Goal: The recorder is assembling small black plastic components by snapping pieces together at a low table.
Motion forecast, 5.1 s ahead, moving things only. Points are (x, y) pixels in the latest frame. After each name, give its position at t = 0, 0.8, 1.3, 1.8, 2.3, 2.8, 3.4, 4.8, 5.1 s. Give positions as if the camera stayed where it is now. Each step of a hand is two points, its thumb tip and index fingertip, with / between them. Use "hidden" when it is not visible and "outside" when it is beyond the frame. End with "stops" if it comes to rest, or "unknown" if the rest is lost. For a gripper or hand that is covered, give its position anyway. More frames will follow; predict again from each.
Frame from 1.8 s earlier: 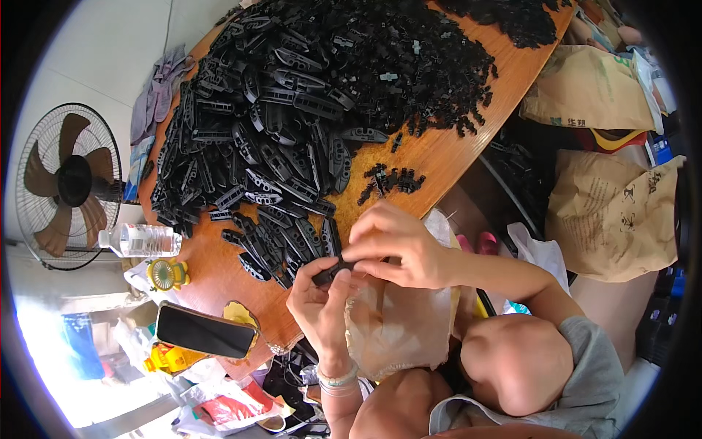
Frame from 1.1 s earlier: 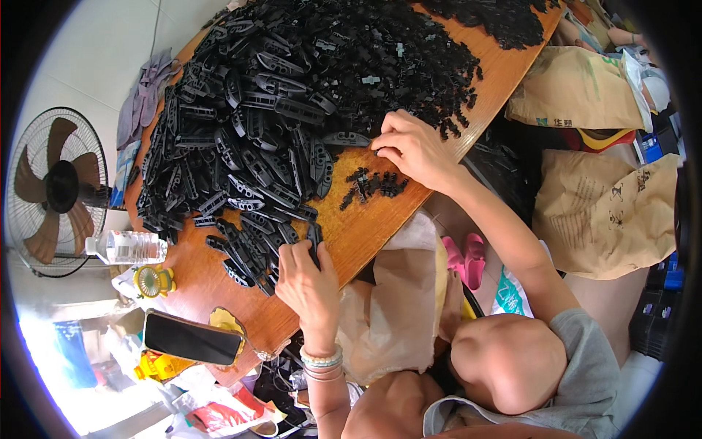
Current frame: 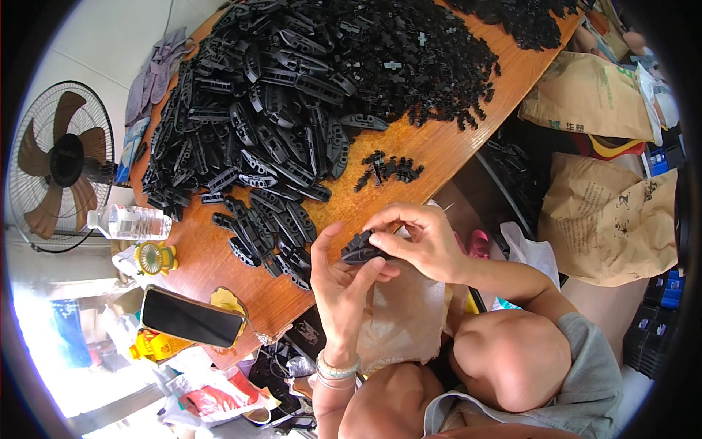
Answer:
black oblong plastic shell: (302, 223) (302, 223) (299, 222) (329, 225) (351, 243) (348, 249) hidden hidden hidden
small black plastic clip: hidden hidden (389, 164) (361, 197) (349, 236) hidden hidden hidden hidden
black oblong plastic shell: hidden hidden hidden hidden hidden (285, 263) (291, 264) (340, 269) (356, 279)
left hand: (374, 255)/(355, 237) (351, 260)/(341, 249) (305, 224)/(284, 217) (332, 240)/(319, 217) (361, 252)/(337, 227) (354, 260)/(338, 253) (302, 268)/(292, 286) (338, 273)/(333, 260) (316, 265)/(306, 258)
right hand: (378, 236)/(370, 225) (376, 257)/(369, 239) (393, 164)/(392, 155) (373, 193)/(370, 189) (362, 232)/(360, 228) (370, 259)/(360, 239) (359, 185)/(359, 183) (356, 266)/(345, 242) (373, 258)/(364, 245)

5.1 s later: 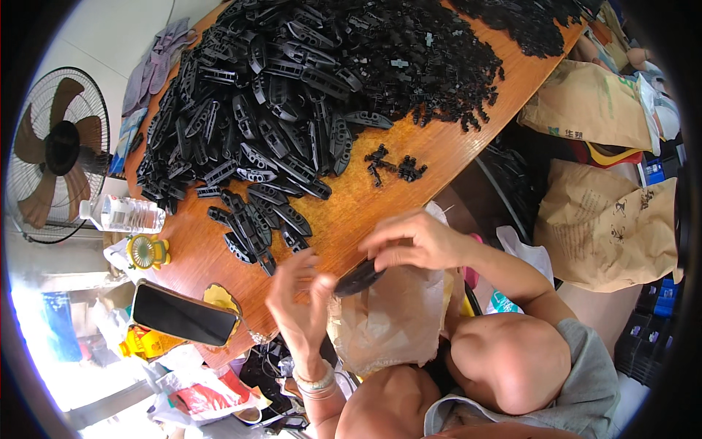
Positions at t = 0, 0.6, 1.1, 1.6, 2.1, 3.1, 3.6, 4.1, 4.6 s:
black oblong plastic shell: (294, 239) (319, 257) (336, 263) (366, 279) hidden hidden hidden hidden hidden
small black plastic clip: hidden (350, 224) (344, 255) hidden hidden hidden hidden hidden hidden
black oblong plastic shell: (293, 218) (293, 218) (293, 218) (293, 218) (303, 226) (356, 250) (346, 250) (373, 277) hidden
small black plastic clip: hidden hidden hidden hidden (378, 155) (353, 243) hidden hidden hidden
black oblong plastic shell: (263, 257) (263, 257) (263, 257) (263, 257) (263, 257) (263, 257) (263, 257) (283, 253) (304, 249)
left hand: (317, 262)/(306, 255) (326, 258)/(305, 261) (344, 264)/(333, 247) (334, 249)/(317, 236) (288, 243)/(290, 232) (357, 255)/(342, 233) (350, 256)/(341, 243) (304, 257)/(276, 254) (307, 255)/(294, 249)
right hand: (375, 257)/(366, 243) (367, 222)/(361, 212) (361, 256)/(352, 249) (383, 263)/(367, 252) (389, 155)/(380, 147) (370, 236)/(362, 227) (367, 242)/(360, 228) (382, 245)/(374, 235) (379, 187)/(377, 177)

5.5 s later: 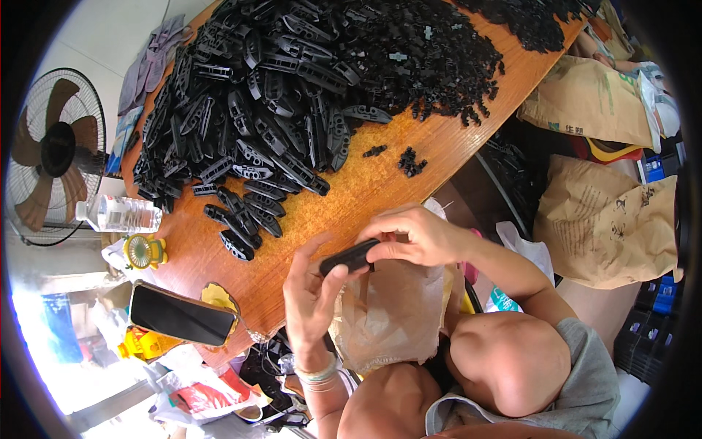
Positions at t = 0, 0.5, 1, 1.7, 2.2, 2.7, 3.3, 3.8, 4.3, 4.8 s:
black oblong plastic shell: (264, 221) (256, 241) (337, 253) (346, 254) (338, 251) (363, 272) hidden hidden hidden hidden
small black plastic clip: (375, 151) (363, 191) (349, 238) (348, 249) hidden hidden hidden hidden hidden hidden
black oblong plastic shell: (264, 204) (264, 204) (264, 204) (264, 204) (264, 204) (264, 204) (313, 237) (358, 255) (354, 253) hidden
small black plastic clip: hidden hidden hidden hidden hidden hidden (408, 185) (366, 244) hidden hidden
left hand: (340, 263)/(324, 242) (265, 243)/(254, 236) (344, 257)/(330, 238) (356, 258)/(330, 241) (344, 256)/(324, 244) (307, 231)/(283, 219) (301, 253)/(298, 238) (364, 257)/(352, 240) (354, 260)/(344, 247) (241, 245)/(233, 253)
right hand: (372, 257)/(360, 240) (365, 163)/(361, 153) (362, 231)/(353, 227) (364, 238)/(361, 234) (363, 242)/(358, 234) (377, 254)/(367, 238) (410, 182)/(410, 177) (382, 237)/(376, 232) (372, 254)/(363, 233) (415, 165)/(406, 155)

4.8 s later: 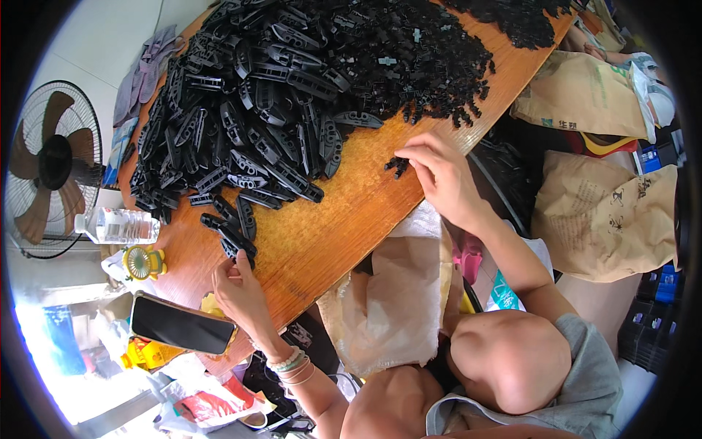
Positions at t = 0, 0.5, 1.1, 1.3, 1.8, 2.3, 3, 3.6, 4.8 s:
black oblong plastic shell: (233, 249) (237, 258) (349, 260) (349, 262) (352, 262) (349, 261) hidden hidden hidden
small black plastic clip: hidden (396, 182) (357, 251) (355, 255) (356, 254) hidden hidden hidden hidden
black oblong plastic shell: (240, 240) (240, 240) (240, 240) (240, 240) (240, 240) (240, 240) (252, 247) (343, 258) (309, 294)
small black plastic clip: hidden (392, 165) (392, 165) (392, 165) (392, 165) (392, 165) (385, 172) (352, 239) hidden
left hand: (239, 253)/(232, 261) (247, 264)/(238, 272) (358, 266)/(346, 247) (357, 265)/(348, 248) (360, 261)/(349, 247) (352, 268)/(343, 255) (253, 258)/(239, 240) (351, 259)/(338, 247) (255, 220)/(240, 207)
right hand: (409, 168)/(399, 159) (401, 174)/(395, 166) (371, 242)/(367, 239) (371, 242)/(367, 240) (371, 247)/(371, 245) (368, 259)/(360, 239) (386, 173)/(382, 167) (365, 246)/(353, 237) (420, 121)/(409, 110)

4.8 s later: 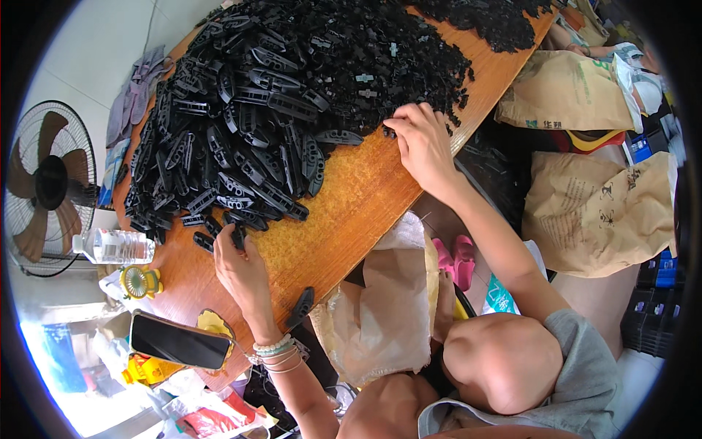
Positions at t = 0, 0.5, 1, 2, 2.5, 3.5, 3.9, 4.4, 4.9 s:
black oblong plastic shell: (299, 308) (311, 310) (365, 287) hidden hidden hidden hidden hidden hidden
black oblong plastic shell: (238, 235) (275, 253) (311, 257) (323, 269) (367, 296) hidden hidden hidden hidden
black oblong plastic shell: (205, 243) (205, 243) (205, 243) (205, 243) (202, 241) (322, 247) (330, 263) stops
small black plastic clip: hidden hidden hidden hidden hidden (365, 176) (337, 253) (339, 264) hidden
left hand: (245, 238)/(230, 227) (272, 271)/(261, 254) (308, 273)/(294, 258) (321, 275)/(314, 265) (205, 239)/(191, 242) (326, 259)/(313, 245) (339, 265)/(323, 256) (343, 271)/(326, 256) (329, 273)/(320, 265)
right hand: (400, 134)/(389, 124) (373, 140)/(374, 137) (348, 220)/(340, 211) (337, 271)/(329, 248) (371, 181)/(368, 176) (380, 165)/(366, 166) (351, 249)/(344, 242) (350, 253)/(343, 247) (348, 269)/(340, 249)

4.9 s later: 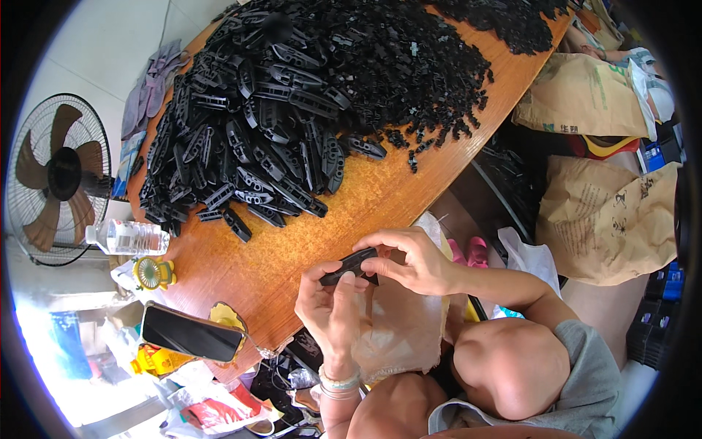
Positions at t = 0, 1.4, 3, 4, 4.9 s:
black oblong plastic shell: (237, 225) (365, 257) (368, 266) (352, 276) hidden
small black plastic clip: hidden hidden (353, 248) (357, 267) hidden
black oblong plastic shell: (267, 214) (267, 214) (267, 214) (267, 214) (262, 228)
left hand: (346, 272)/(337, 263) (354, 272)/(342, 264) (356, 276)/(340, 260) (352, 281)/(344, 269) (269, 238)/(264, 238)
right hand: (365, 268)/(358, 249) (392, 147)/(388, 130) (367, 241)/(361, 238) (371, 268)/(363, 254) (388, 190)/(386, 185)

